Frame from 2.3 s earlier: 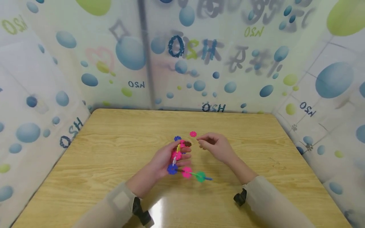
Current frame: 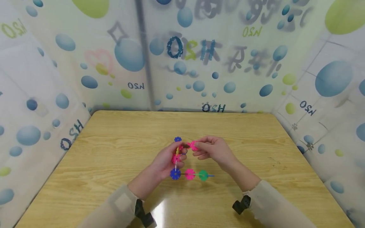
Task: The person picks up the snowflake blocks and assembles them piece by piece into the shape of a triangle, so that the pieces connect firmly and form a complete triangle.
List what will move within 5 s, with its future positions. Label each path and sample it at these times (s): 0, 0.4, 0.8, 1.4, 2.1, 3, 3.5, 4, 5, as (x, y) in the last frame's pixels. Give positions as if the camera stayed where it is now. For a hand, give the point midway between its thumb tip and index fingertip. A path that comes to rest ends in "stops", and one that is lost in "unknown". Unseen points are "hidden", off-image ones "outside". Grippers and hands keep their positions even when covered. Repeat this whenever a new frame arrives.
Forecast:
multicolored snowflake block assembly: (182, 167) (183, 167) (184, 166) (187, 164) (183, 164) (171, 163) (173, 163) (176, 165) (177, 165)
pink snowflake block: (194, 146) (192, 147) (191, 147) (195, 145) (191, 143) (180, 142) (181, 141) (186, 145) (187, 145)
red snowflake block: hidden hidden hidden hidden hidden (187, 146) (198, 150) (196, 143) (194, 145)
left hand: (182, 144) (181, 143) (182, 144) (185, 140) (185, 143) (172, 143) (173, 142) (178, 144) (182, 144)
right hand: (192, 145) (191, 146) (191, 147) (194, 144) (191, 142) (183, 145) (195, 150) (194, 145) (193, 147)

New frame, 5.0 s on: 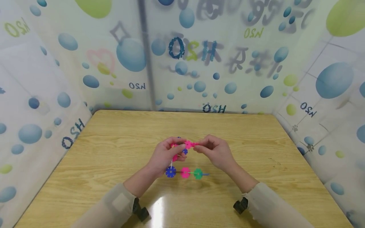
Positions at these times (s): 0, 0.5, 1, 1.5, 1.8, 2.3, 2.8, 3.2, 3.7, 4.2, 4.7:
multicolored snowflake block assembly: (178, 165) (179, 165) (175, 164) (166, 161) (165, 161) (168, 161) (169, 162) (171, 162) stops
pink snowflake block: (188, 145) (188, 146) (185, 144) (175, 142) (173, 142) (177, 143) (178, 144) (180, 144) stops
red snowflake block: (194, 145) (194, 146) (191, 145) (182, 142) (181, 143) (184, 144) (185, 144) (187, 145) (188, 145) (189, 147) (188, 145)
dark blue snowflake block: (185, 151) (185, 151) (185, 151) (185, 151) (185, 151) (186, 152) (196, 153) (198, 144) (196, 148) stops
left hand: (183, 144) (183, 145) (179, 142) (170, 140) (168, 140) (172, 141) (173, 142) (175, 142) (177, 143) (179, 144) (177, 142)
right hand: (193, 147) (192, 149) (189, 147) (185, 151) (182, 150) (183, 152) (192, 154) (196, 145) (193, 146) (192, 147) (190, 144)

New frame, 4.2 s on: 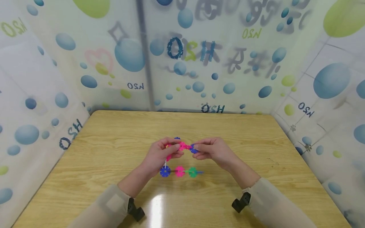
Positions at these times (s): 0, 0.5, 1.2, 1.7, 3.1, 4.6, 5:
multicolored snowflake block assembly: (173, 164) (172, 163) (164, 160) (164, 161) (168, 160) (171, 159) (172, 159)
pink snowflake block: (182, 146) (181, 144) (172, 143) (171, 143) (175, 143) (178, 142) (179, 142)
red snowflake block: (188, 148) (186, 145) (178, 143) (178, 143) (181, 143) (184, 142) (185, 142)
dark blue snowflake block: (194, 149) (193, 146) (184, 144) (184, 144) (188, 144) (191, 142) (192, 142)
light blue snowflake block: (175, 152) (175, 152) (175, 152) (188, 153) (197, 144) (197, 142) (198, 141)
left hand: (177, 144) (175, 142) (166, 141) (166, 141) (170, 141) (172, 141) (174, 141)
right hand: (191, 147) (189, 144) (177, 153) (187, 156) (195, 146) (193, 142) (193, 142)

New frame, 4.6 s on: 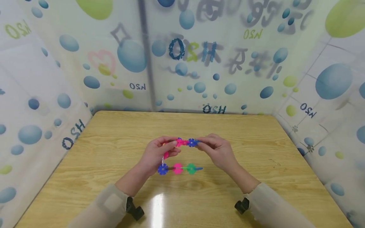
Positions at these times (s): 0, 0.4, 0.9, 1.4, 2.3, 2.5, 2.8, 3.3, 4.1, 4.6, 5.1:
multicolored snowflake block assembly: (172, 160) (174, 159) (165, 156) (163, 156) (168, 155) (171, 153) (176, 153) (184, 159) (188, 170) stops
pink snowflake block: (180, 142) (181, 142) (170, 139) (168, 139) (172, 138) (172, 136) (175, 139) (182, 149) (179, 166) stops
red snowflake block: (185, 142) (186, 142) (175, 139) (173, 139) (178, 137) (177, 135) (180, 137) (187, 147) hidden hidden hidden
dark blue snowflake block: (192, 142) (193, 142) (182, 139) (179, 139) (183, 137) (183, 134) (186, 136) (192, 144) (187, 151) (185, 154) (185, 154)
light blue snowflake block: (198, 142) (199, 141) (189, 139) (187, 138) (190, 136) (190, 132) (192, 134) (199, 142) (190, 149) (191, 152) (191, 152)
dark blue snowflake block: (179, 138) hidden hidden hidden (199, 159) (197, 155) (200, 146) (202, 146) hidden hidden (200, 147)
left hand: (174, 141) (175, 141) (165, 138) (162, 138) (166, 138) (166, 136) (168, 137) (175, 143) (189, 150) (192, 153) (193, 153)
right hand: (194, 142) (195, 142) (192, 139) (176, 139) (195, 157) (193, 158) (193, 152) (198, 150) (192, 152) (192, 154) (196, 146)

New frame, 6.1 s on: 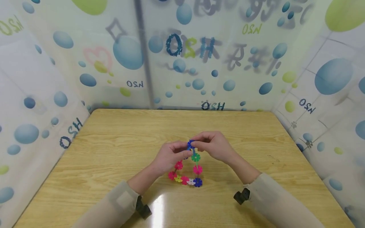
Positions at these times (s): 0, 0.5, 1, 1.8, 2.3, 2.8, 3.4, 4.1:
multicolored snowflake block assembly: (187, 170) (190, 167) (190, 167) (188, 164) (188, 161) (187, 161) (189, 159) (190, 156)
pink snowflake block: (179, 165) (182, 163) (181, 163) (180, 161) (179, 159) (179, 159) (181, 157) (182, 154)
light blue snowflake block: (189, 148) (189, 147) (189, 146) hidden hidden hidden hidden (186, 141)
dark blue snowflake block: (191, 144) (192, 142) (190, 141) (189, 140) (189, 139) (189, 138) (191, 135) (188, 138)
left hand: (190, 150) (192, 147) (189, 147) (187, 139) (185, 138) (186, 136) (184, 137) (179, 155)
right hand: (188, 144) (189, 140) (201, 143) (191, 150) (189, 147) (188, 146) (190, 141) (198, 148)

